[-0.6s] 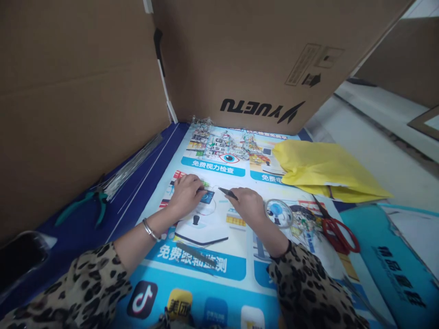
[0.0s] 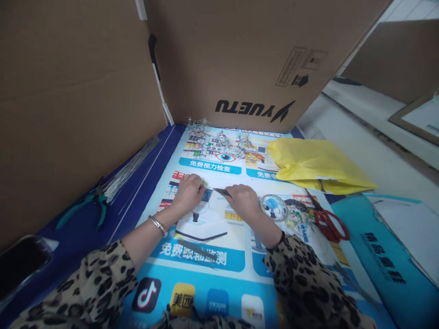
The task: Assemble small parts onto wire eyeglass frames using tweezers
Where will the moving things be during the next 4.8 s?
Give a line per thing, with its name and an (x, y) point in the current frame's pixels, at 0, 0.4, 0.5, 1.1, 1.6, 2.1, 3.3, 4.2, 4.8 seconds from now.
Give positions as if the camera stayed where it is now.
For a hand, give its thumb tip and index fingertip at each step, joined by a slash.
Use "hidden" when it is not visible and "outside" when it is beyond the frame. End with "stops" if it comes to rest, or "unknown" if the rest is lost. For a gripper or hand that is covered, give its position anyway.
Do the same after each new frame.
small black pliers: (224, 192) (223, 193) (222, 194) (228, 190) (231, 186) (231, 187) (237, 175) (223, 193) (224, 192)
thin silver wire loop: (202, 200) (205, 200) (205, 200) (205, 198) (211, 195) (214, 197) (205, 195) (206, 198) (209, 201)
left hand: (202, 188)/(203, 191) (201, 186)/(202, 189) (201, 186)/(201, 189) (203, 185)/(202, 187) (210, 186)/(209, 186) (214, 195)/(215, 191) (205, 182)/(206, 186) (206, 184)/(204, 188) (211, 191)/(210, 195)
right hand: (224, 195)/(228, 195) (228, 196)/(228, 195) (227, 196)/(228, 196) (224, 192)/(226, 193) (226, 188)/(226, 190) (225, 189)/(227, 194) (231, 182)/(227, 179) (223, 195)/(222, 193) (223, 194)/(227, 194)

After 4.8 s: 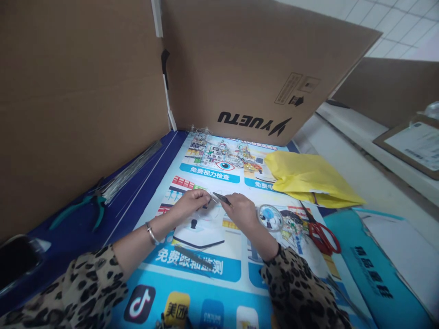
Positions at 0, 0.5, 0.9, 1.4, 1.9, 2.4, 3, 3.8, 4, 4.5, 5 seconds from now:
small black pliers: (223, 199) (223, 199) (222, 203) (221, 202) (220, 204) (220, 203) (220, 202) (218, 207) stops
left hand: (212, 198)/(210, 202) (211, 197)/(208, 202) (210, 201)/(209, 204) (210, 203)/(209, 206) (210, 202)/(208, 206) (210, 202)/(207, 207) (210, 198)/(206, 203) (204, 191)/(204, 194) stops
right hand: (222, 202)/(226, 202) (220, 202)/(225, 205) (223, 204)/(226, 204) (226, 205)/(229, 204) (224, 207)/(227, 206) (225, 207)/(227, 206) (222, 206)/(227, 205) (208, 211)/(217, 211) (208, 210)/(217, 211) (209, 210)/(217, 210) (212, 208)/(219, 206)

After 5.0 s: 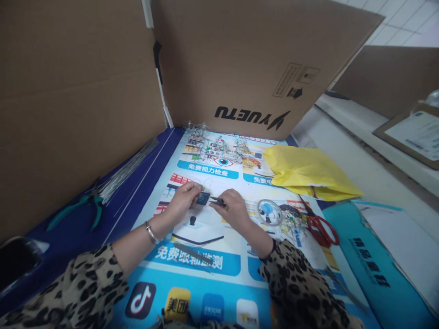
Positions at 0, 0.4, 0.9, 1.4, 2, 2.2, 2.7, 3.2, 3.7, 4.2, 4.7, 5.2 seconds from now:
small black pliers: (218, 202) (224, 195) (226, 194) (224, 197) (228, 193) (227, 192) (224, 195) (220, 198) stops
thin silver wire loop: (204, 199) (207, 202) (206, 202) (205, 200) (207, 198) (207, 198) (210, 203) (209, 211) stops
left hand: (202, 187)/(200, 192) (207, 191)/(206, 197) (206, 192)/(205, 198) (204, 190)/(204, 194) (209, 193)/(208, 183) (209, 193)/(208, 185) (210, 197)/(206, 193) (214, 200)/(210, 203) stops
right hand: (211, 204)/(217, 203) (217, 197)/(223, 199) (222, 197)/(227, 199) (220, 200)/(227, 205) (222, 197)/(231, 205) (223, 196)/(231, 205) (221, 200)/(229, 208) (217, 203)/(224, 209) (215, 202)/(221, 209) stops

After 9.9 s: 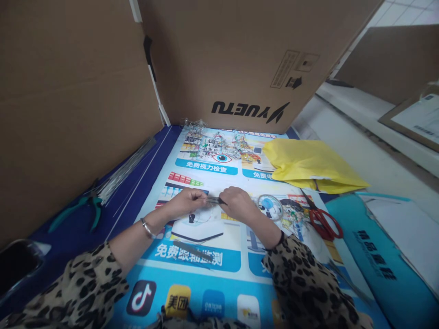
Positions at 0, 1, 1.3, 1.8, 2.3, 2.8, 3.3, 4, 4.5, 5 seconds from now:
thin silver wire loop: (202, 209) (202, 207) (202, 204) stops
left hand: (209, 202)/(206, 206) (207, 200)/(206, 205) (208, 198)/(206, 201) (206, 193)/(205, 196) (204, 193)/(207, 193) (206, 193)/(207, 193) (206, 196)/(207, 197) (207, 194)/(205, 198) (204, 193)/(204, 194) (203, 193)/(206, 195)

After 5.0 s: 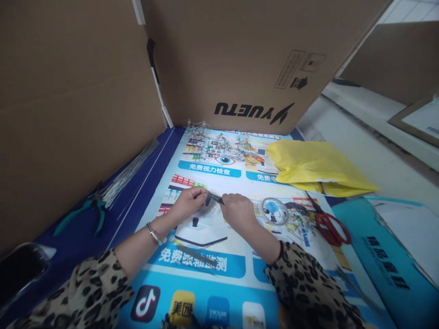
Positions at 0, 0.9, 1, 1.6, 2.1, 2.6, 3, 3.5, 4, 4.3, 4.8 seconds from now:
small black pliers: (217, 198) (218, 201) (220, 199) (221, 203) (220, 204) (222, 198) (218, 203) (207, 241) (203, 251) (201, 249) (211, 242)
thin silver wire loop: (203, 206) (204, 207) (205, 206) (204, 213) (203, 214) (191, 198) (192, 202) (194, 201) (195, 201) (200, 205) (203, 202)
left hand: (207, 196)/(210, 198) (207, 197)/(212, 198) (208, 196)/(211, 197) (211, 203)/(209, 207) (210, 208)/(209, 210) (196, 182)/(197, 184) (198, 186)/(198, 189) (199, 188)/(202, 192) (198, 187)/(200, 193) (204, 193)/(206, 197) (207, 192)/(210, 192)
right hand: (224, 204)/(225, 202) (219, 205)/(224, 207) (220, 204)/(225, 205) (224, 207)/(225, 207) (224, 207)/(224, 207) (216, 203)/(218, 197) (213, 210)/(216, 202) (199, 259)/(204, 242) (198, 266)/(203, 250) (201, 259)/(204, 252) (206, 251)/(203, 242)

